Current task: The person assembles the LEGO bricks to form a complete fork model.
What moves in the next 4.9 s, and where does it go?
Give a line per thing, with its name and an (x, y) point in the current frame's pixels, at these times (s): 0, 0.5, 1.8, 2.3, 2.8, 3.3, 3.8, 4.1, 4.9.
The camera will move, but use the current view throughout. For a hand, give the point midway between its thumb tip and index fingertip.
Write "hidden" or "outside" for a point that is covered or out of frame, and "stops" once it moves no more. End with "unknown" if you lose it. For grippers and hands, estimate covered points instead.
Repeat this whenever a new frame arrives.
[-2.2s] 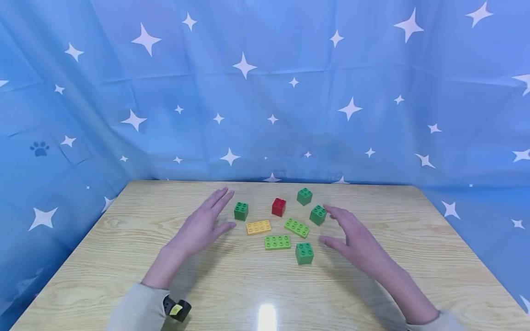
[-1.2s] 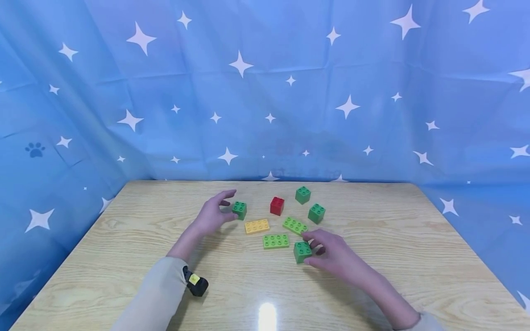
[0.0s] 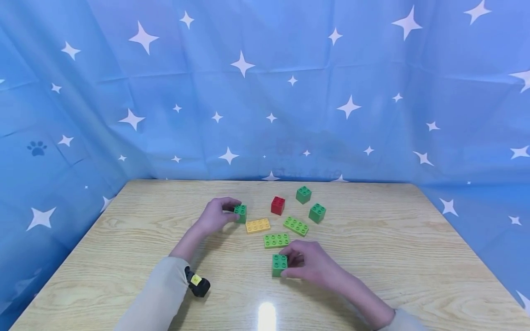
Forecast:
green square brick: (240, 213) (239, 222) (265, 252) (270, 252) stops
left hand: (247, 210) (245, 219) (272, 251) (277, 249) (281, 251) (282, 252) (283, 252) (282, 250) (276, 259)

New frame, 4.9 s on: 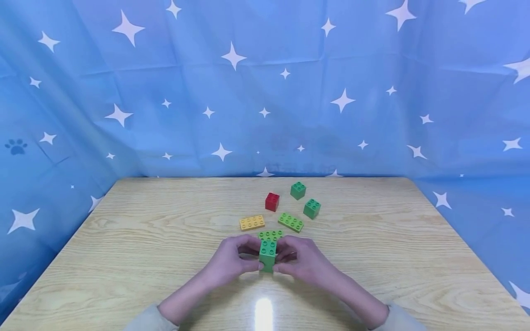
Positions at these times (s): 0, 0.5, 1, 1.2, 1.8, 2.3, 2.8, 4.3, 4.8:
green square brick: (267, 264) (244, 253) (206, 242) (196, 241) (190, 243) stops
green square brick: (267, 251) (243, 240) (203, 229) (193, 228) (187, 230) stops
left hand: (271, 257) (249, 246) (210, 234) (200, 233) (192, 236) (186, 215) (221, 219) (275, 236) (272, 239)
right hand: (277, 260) (254, 248) (215, 235) (205, 234) (201, 239) (234, 234) (279, 225) (300, 223) (303, 226)

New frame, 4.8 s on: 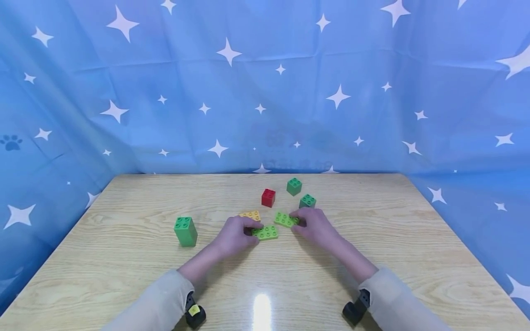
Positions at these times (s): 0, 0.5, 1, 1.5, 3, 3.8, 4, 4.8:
lime green flat plate: (287, 220) (287, 227) (287, 232) (287, 237) stops
right hand: (298, 222) (299, 228) (300, 233) (300, 238) (296, 239) (317, 195) (316, 196) (312, 200)

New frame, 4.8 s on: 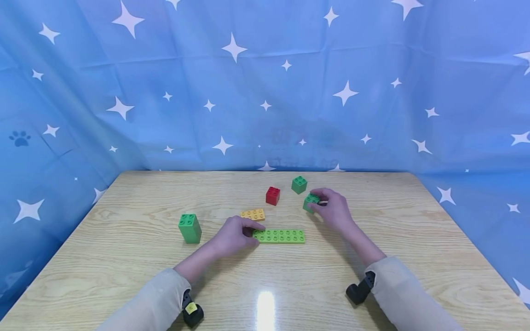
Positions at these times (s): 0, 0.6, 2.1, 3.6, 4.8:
green square brick: (311, 203) (309, 205) (302, 230) stops
right hand: (317, 198) (316, 200) (308, 227) (305, 227) (301, 228)

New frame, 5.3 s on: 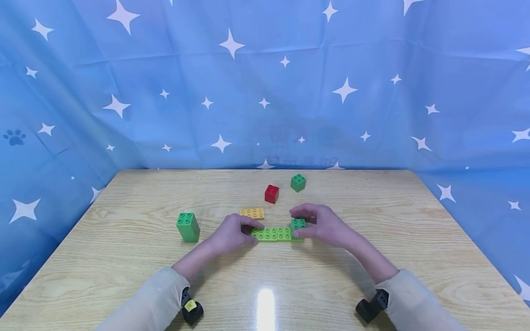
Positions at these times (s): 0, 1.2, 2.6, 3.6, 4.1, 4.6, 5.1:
red square brick: (272, 194) (271, 193) (272, 194) (282, 213) (282, 221) (281, 225) (281, 226)
right hand: (298, 222) (279, 190) (278, 189) (288, 210) (286, 219) (287, 222) (286, 225)

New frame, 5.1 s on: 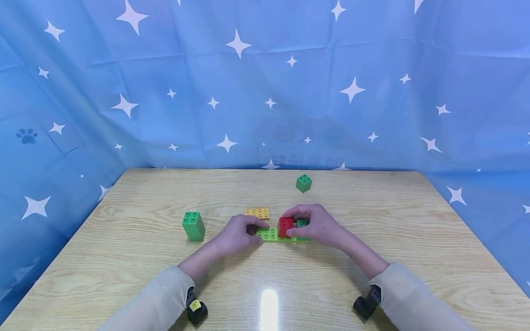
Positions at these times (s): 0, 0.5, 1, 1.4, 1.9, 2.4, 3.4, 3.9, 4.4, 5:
right hand: (291, 225) (290, 227) (290, 228) (289, 227) (287, 229) (288, 230) (305, 192) (315, 179) (310, 179) (310, 183)

